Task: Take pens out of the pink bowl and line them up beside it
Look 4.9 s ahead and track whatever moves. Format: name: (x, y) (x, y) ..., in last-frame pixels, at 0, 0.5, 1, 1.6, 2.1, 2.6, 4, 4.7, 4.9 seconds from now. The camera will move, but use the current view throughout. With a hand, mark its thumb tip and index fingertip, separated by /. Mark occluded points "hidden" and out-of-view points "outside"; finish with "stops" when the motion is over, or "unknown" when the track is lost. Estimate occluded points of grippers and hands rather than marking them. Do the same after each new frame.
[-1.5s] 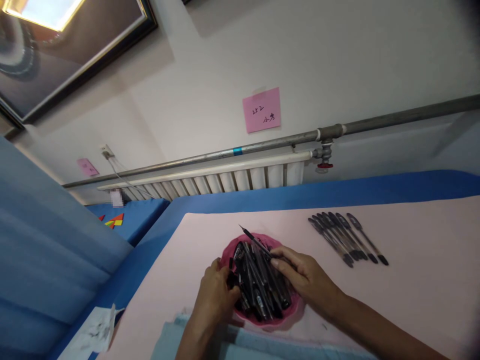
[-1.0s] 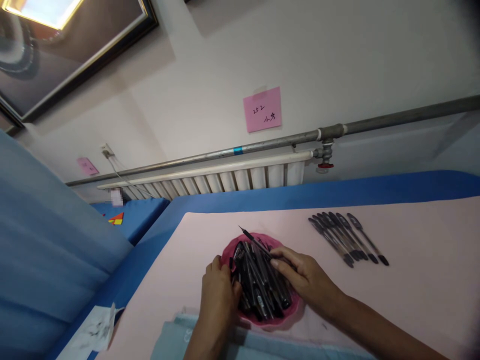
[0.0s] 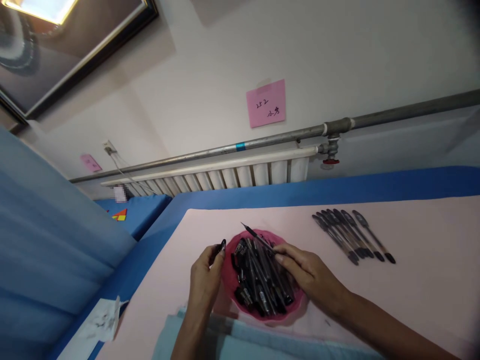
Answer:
black pen: (263, 241) (262, 242) (261, 244) (260, 247) (259, 248) (260, 249) (258, 263) (256, 269) (255, 267)
left hand: (223, 250)/(227, 247) (229, 261)/(232, 259) (228, 273)/(236, 268) (233, 276)/(237, 264) (238, 273)/(240, 272) (239, 270)/(241, 272) (230, 251)/(231, 252) (229, 251)/(224, 244) (229, 249)/(224, 244)
right hand: (278, 253)/(271, 260) (278, 254)/(270, 259) (277, 256)/(270, 259) (275, 259)/(269, 262) (275, 260)/(269, 261) (274, 262)/(268, 262) (274, 269)/(263, 265) (268, 275)/(263, 285) (268, 273)/(263, 282)

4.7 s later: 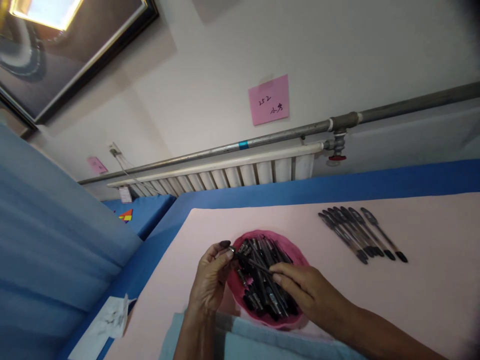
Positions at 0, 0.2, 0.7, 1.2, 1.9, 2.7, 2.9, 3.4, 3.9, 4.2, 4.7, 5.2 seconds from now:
black pen: (262, 268) (261, 266) (262, 267) (262, 265) (262, 261) (262, 264) (268, 269) (394, 236) (352, 247) (346, 244) (339, 245) (321, 295)
left hand: (234, 251)/(229, 243) (233, 248)/(229, 243) (236, 247)/(229, 247) (232, 245)/(225, 242) (230, 246)/(224, 243) (233, 247)/(226, 244) (239, 250)/(233, 244) (235, 253)/(232, 243) (224, 248)/(224, 244) (237, 254)/(242, 248) (244, 250)/(246, 251) (251, 255)/(250, 251)
right hand: (274, 274)/(269, 284) (274, 273)/(269, 282) (274, 279)/(267, 278) (274, 278)/(269, 275) (277, 272)/(271, 274) (280, 281)/(273, 280) (286, 283)/(283, 286) (412, 253)/(409, 268) (371, 258)/(367, 263) (367, 260)/(363, 267) (363, 262)/(356, 266) (330, 302)/(327, 312)

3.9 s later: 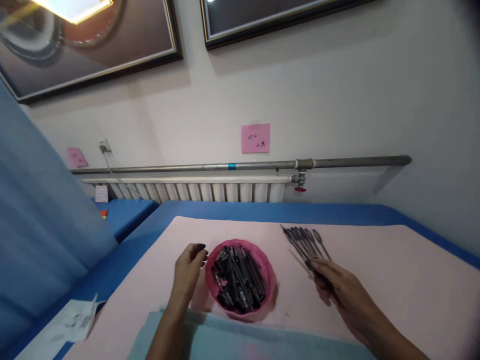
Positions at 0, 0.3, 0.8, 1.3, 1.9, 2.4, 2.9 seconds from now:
black pen: (301, 253) (298, 250) (293, 251) (276, 284) (269, 285) (276, 261) (334, 243)
clear and black pen cap: hidden hidden hidden (230, 254) (238, 262) (259, 244) (324, 231)
left hand: (208, 249)/(208, 246) (217, 257)/(221, 253) (223, 254)/(225, 255) (231, 252)/(230, 251) (243, 262)/(240, 259) (248, 266)/(248, 258) (245, 265)/(245, 259)
right hand: (312, 260)/(310, 265) (309, 261)/(307, 268) (307, 263)/(303, 268) (283, 288)/(280, 297) (282, 292)/(277, 299) (300, 275)/(294, 277) (345, 253)/(340, 257)

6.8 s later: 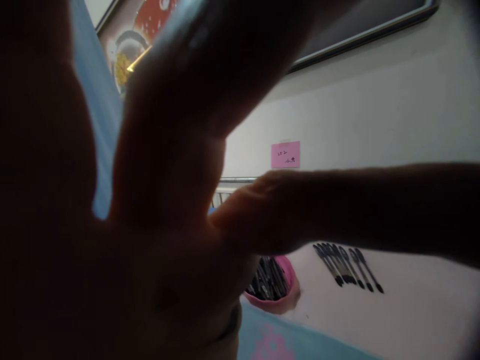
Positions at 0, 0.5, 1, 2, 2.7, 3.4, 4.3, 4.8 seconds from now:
pink bowl of pens: (270, 282) (270, 282) (270, 282) (282, 269) (282, 261) stops
clear pen barrel: hidden hidden hidden hidden hidden hidden (277, 260) (282, 243)

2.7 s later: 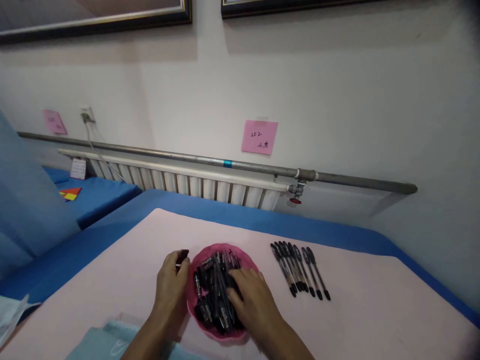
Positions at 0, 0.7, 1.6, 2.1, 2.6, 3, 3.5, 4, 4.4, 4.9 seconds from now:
clear pen barrel: hidden hidden (221, 272) (230, 256) (243, 248) (205, 271) (202, 271) (205, 280) (212, 291) (225, 288)
clear and black pen cap: hidden hidden (195, 254) (192, 257) (205, 263) hidden hidden hidden hidden hidden
black pen refill: hidden hidden hidden hidden hidden hidden hidden hidden (237, 259) (257, 261)
left hand: (186, 257)/(189, 251) (196, 282)/(195, 274) (196, 255)/(198, 251) (193, 254)/(194, 250) (203, 267)/(201, 254) (207, 260)/(211, 265) (205, 257)/(211, 250) (213, 263)/(219, 259) (220, 277)/(228, 272) (226, 294)/(237, 287)
right hand: (234, 286)/(226, 278) (233, 289)/(226, 278) (239, 290)/(225, 277) (243, 276)/(235, 267) (256, 264)/(251, 260) (233, 286)/(225, 282) (245, 288)/(240, 285) (248, 284)/(239, 281) (244, 267)/(238, 260) (257, 257)/(257, 263)

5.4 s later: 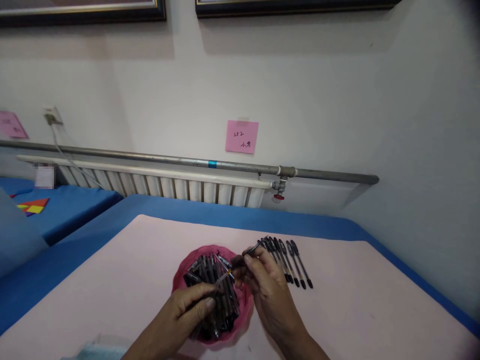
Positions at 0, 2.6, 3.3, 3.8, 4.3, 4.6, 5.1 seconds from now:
clear pen barrel: (216, 286) hidden (190, 292) (191, 292) (192, 298) (195, 304) (199, 305)
right hand: (244, 255)/(244, 261) (245, 266)/(237, 266) (241, 277)/(231, 272) (238, 279)/(229, 277) (236, 266)/(231, 266) (240, 262)/(232, 259) (232, 256)/(227, 257)

